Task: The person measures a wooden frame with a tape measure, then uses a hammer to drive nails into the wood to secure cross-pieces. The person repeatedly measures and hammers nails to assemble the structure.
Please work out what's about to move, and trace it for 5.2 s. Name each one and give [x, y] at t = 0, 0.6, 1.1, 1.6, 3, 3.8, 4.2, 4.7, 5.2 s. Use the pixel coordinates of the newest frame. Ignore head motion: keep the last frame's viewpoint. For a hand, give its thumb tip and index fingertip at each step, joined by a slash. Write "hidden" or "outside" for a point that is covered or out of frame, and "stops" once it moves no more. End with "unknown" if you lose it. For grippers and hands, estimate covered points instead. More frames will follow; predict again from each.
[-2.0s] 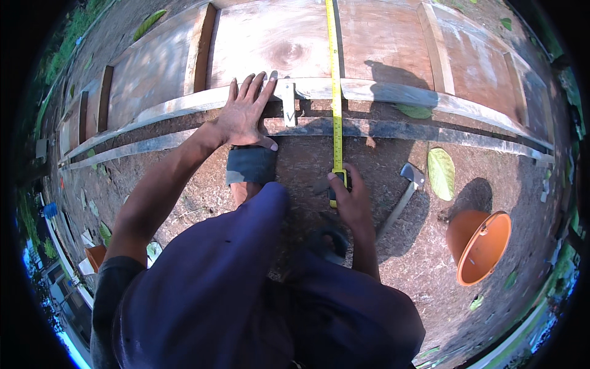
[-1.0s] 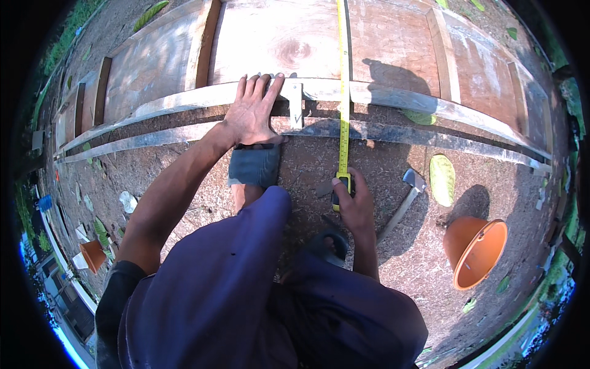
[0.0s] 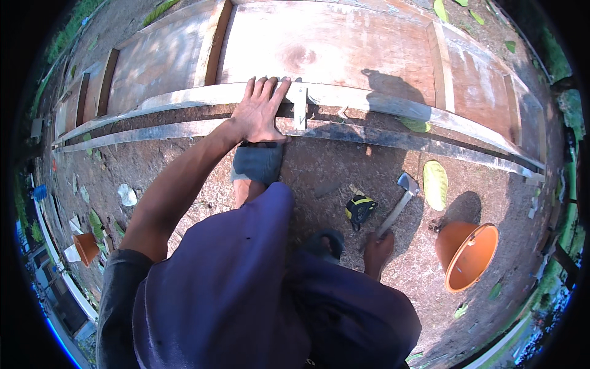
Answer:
wooden-handled hatchet hammer: [398, 207] [342, 136] [340, 128] [326, 138] [421, 98] [395, 109] [377, 119] [417, 193] [323, 149]
right hand: [375, 234]/[384, 234] [350, 183]/[351, 184] [350, 176]/[358, 170] [349, 179]/[358, 175] [380, 173]/[373, 175] [361, 180]/[366, 181] [355, 181]/[360, 184] [352, 189]/[356, 189] [333, 184]/[343, 188]

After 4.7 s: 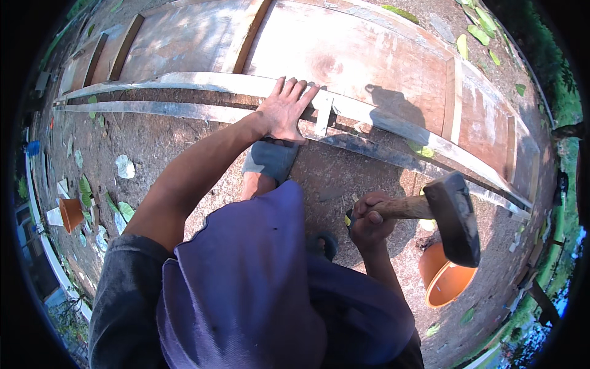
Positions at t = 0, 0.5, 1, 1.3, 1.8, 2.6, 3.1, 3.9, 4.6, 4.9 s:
yellow and black tape measure: [349, 219] [349, 219] [349, 219] [349, 219] [349, 219] [349, 219] [349, 219] [349, 219] [369, 216] [349, 217]
wooden-handled hatchet hammer: [417, 208] [333, 157] [372, 155] [335, 145] [359, 176] [338, 129] [334, 167] [335, 190] [320, 221] [320, 221]
left hand: [301, 141]/[314, 85] [302, 140]/[313, 84] [300, 142]/[310, 87] [300, 141]/[311, 86] [302, 140]/[312, 86] [304, 140]/[314, 86] [301, 141]/[313, 85] [344, 176]/[334, 180] [353, 193]/[346, 195] [345, 192]/[338, 189]
right hand: [358, 197]/[359, 198] [336, 190]/[344, 195] [343, 191]/[347, 193] [333, 183]/[338, 186] [336, 188]/[341, 192] [343, 155]/[348, 164] [329, 194]/[335, 196] [323, 218]/[344, 208] [338, 213]/[357, 190] [334, 204]/[348, 180]

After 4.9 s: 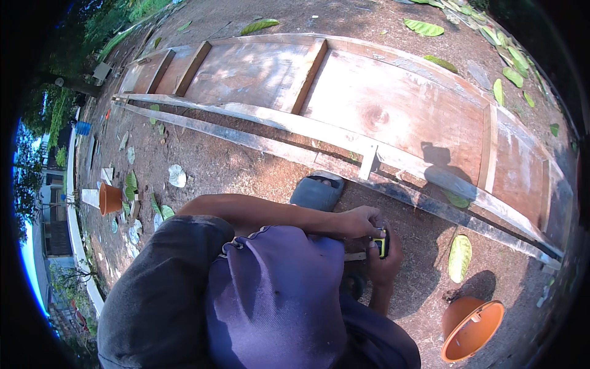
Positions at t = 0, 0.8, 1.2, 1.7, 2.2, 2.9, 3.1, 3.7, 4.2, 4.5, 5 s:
yellow and black tape measure: [381, 243] [366, 293] [365, 247] [354, 253] [353, 259] [357, 256] [362, 250] [343, 208] [323, 224] [314, 231] [319, 220]
left hand: [385, 235]/[379, 232] [336, 40]/[333, 53] [368, 128]/[359, 126] [367, 148]/[359, 131] [366, 151]/[360, 131] [370, 152]/[363, 131] [373, 150]/[362, 131] [345, 242]/[355, 204] [281, 239]/[292, 230] [295, 224]/[305, 221] [341, 210]/[339, 219]
right hand: [372, 246]/[390, 225] [360, 293]/[363, 278] [364, 234]/[364, 233] [354, 241]/[356, 238] [354, 246]/[355, 245] [357, 242]/[364, 238] [359, 239]/[370, 233] [361, 201]/[359, 197] [293, 242]/[298, 245] [326, 226]/[328, 229] [343, 272]/[358, 272]

